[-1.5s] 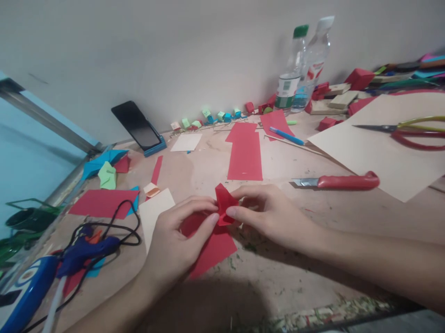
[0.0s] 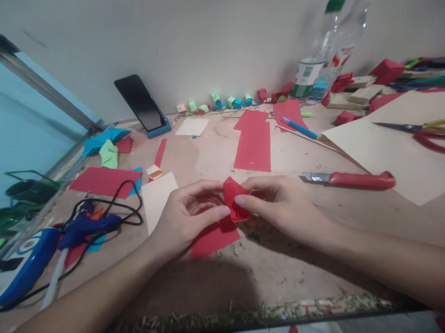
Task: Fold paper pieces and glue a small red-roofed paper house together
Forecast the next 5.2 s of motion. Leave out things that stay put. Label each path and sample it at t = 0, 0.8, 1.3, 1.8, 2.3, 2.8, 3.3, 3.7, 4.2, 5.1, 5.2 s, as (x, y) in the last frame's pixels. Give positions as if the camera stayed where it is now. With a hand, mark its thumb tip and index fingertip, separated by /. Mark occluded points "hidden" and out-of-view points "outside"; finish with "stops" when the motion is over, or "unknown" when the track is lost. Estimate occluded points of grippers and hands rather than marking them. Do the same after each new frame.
small red folded paper box: (236, 201) (238, 207) (242, 207) (237, 212) (228, 206) (225, 205) (232, 210) (227, 203) (229, 197) (223, 201) (222, 201)
left hand: (231, 207)/(232, 189) (229, 204)/(229, 204) (229, 208)/(235, 209) (230, 210)/(233, 212) (222, 202)/(225, 203) (220, 199)/(223, 200) (224, 207)/(228, 210) (218, 198)/(223, 201) (221, 202)/(216, 204) stops
right hand: (234, 198)/(234, 209) (230, 212)/(234, 217) (233, 206)/(235, 215) (236, 209)/(233, 216) (232, 210)/(223, 204) (230, 202)/(230, 203) (239, 205)/(232, 213) (232, 202)/(232, 206) (229, 197)/(241, 202) (223, 211)/(230, 206) (225, 210)/(234, 207)

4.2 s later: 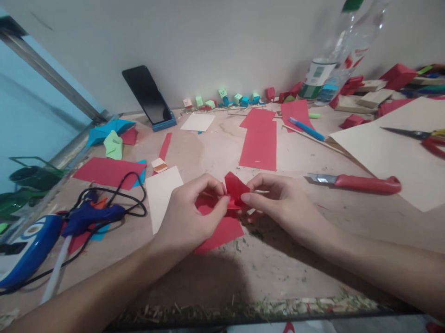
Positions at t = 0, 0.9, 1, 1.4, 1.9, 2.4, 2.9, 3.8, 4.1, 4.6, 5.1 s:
left hand: (227, 198)/(222, 200) (227, 196)/(221, 199) (227, 195)/(222, 199) (229, 196)/(224, 199) (228, 197)/(232, 199) (229, 202)/(231, 202) (231, 204)/(231, 201) (230, 203)/(235, 190) (228, 199)/(233, 188) (235, 201)/(232, 196) (230, 201)/(237, 204)
right hand: (237, 193)/(248, 199) (231, 206)/(237, 202) (232, 205)/(241, 203) (239, 198)/(238, 198) (244, 194)/(239, 199) (244, 192)/(246, 188) (244, 194)/(240, 191) (243, 200)/(228, 179) (240, 199)/(228, 183) (241, 196)/(235, 203) (238, 197)/(235, 203)

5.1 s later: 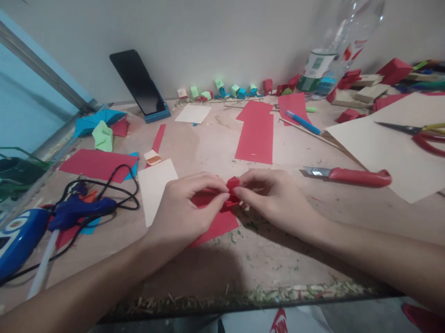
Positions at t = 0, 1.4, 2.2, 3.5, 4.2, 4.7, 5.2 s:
small red folded paper box: (233, 191) (234, 195) (230, 183) (234, 194) (235, 199) (231, 205) (233, 207)
left hand: (225, 193)/(232, 196) (232, 191)/(233, 194) (225, 181)/(223, 181) (227, 192)/(230, 190) (231, 194)/(233, 199) (225, 201)/(233, 205) (225, 201)/(236, 206)
right hand: (234, 189)/(230, 195) (237, 190)/(233, 197) (237, 184)/(233, 180) (235, 194)/(237, 190) (240, 193)/(237, 206) (241, 201)/(234, 205) (242, 199)/(234, 205)

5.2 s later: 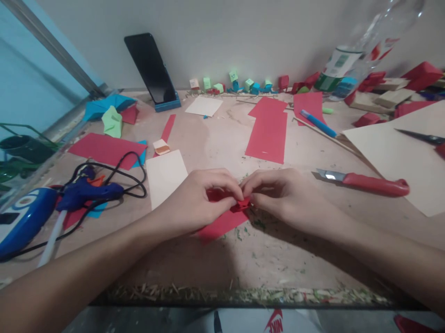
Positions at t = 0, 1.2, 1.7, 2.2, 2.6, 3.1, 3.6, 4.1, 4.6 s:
small red folded paper box: (243, 203) (243, 202) (252, 193) (249, 203) (253, 180) (229, 154) (227, 162) (229, 153) (232, 144)
small cream folded paper box: (161, 147) (161, 147) (161, 147) (161, 147) (161, 147) (161, 147) (161, 147) (162, 146) (195, 154)
left hand: (234, 197)/(246, 204) (235, 193)/(234, 200) (246, 185)/(244, 197) (244, 192)/(241, 209) (242, 177)/(255, 173) (226, 169)/(232, 165) (223, 163)/(226, 178) (167, 131)/(175, 125) (198, 150)/(199, 144)
right hand: (252, 197)/(244, 202) (257, 198)/(247, 199) (255, 188)/(239, 193) (248, 199)/(242, 197) (252, 177)/(243, 181) (235, 149)/(226, 146) (234, 158)/(223, 151) (235, 146)/(229, 142) (236, 145)/(229, 137)

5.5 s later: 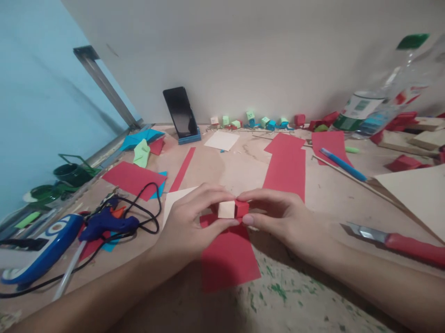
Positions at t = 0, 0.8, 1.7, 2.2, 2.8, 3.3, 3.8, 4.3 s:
left hand: (236, 215)/(238, 202) (234, 215)/(233, 194) (239, 218)/(238, 195) (240, 219)/(238, 195) (240, 217)/(235, 197) (241, 221)/(237, 201) (240, 225)/(234, 204) (237, 221)/(233, 208)
right hand: (240, 218)/(237, 202) (248, 210)/(242, 202) (246, 210)/(243, 207) (247, 210)/(242, 206) (248, 210)/(241, 211) (248, 214)/(240, 214) (248, 225)/(238, 215) (250, 224)/(241, 220)

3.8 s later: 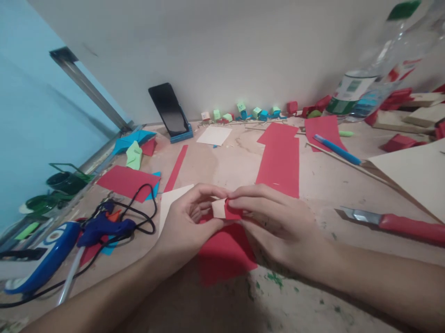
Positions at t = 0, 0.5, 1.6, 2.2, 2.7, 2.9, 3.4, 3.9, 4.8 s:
small red folded paper box: (233, 210) (234, 211) (237, 205) (237, 204) (238, 205) (235, 203) (243, 189) (233, 211) hidden
small cream folded paper box: (219, 209) (219, 211) (221, 204) (223, 204) (225, 205) (221, 201) (215, 200) (222, 210) (230, 210)
left hand: (233, 218)/(225, 198) (229, 215)/(224, 202) (234, 215)/(224, 196) (231, 215)/(232, 194) (232, 217)/(235, 194) (232, 211)/(230, 188) (208, 190)/(226, 190) (217, 196)/(218, 193) (227, 220)/(228, 219)
right hand: (239, 217)/(228, 208) (240, 216)/(230, 213) (243, 209)/(234, 203) (241, 208)/(233, 204) (238, 207)/(233, 198) (239, 209)/(232, 196) (250, 184)/(244, 180) (236, 208)/(230, 203) (242, 211)/(249, 223)

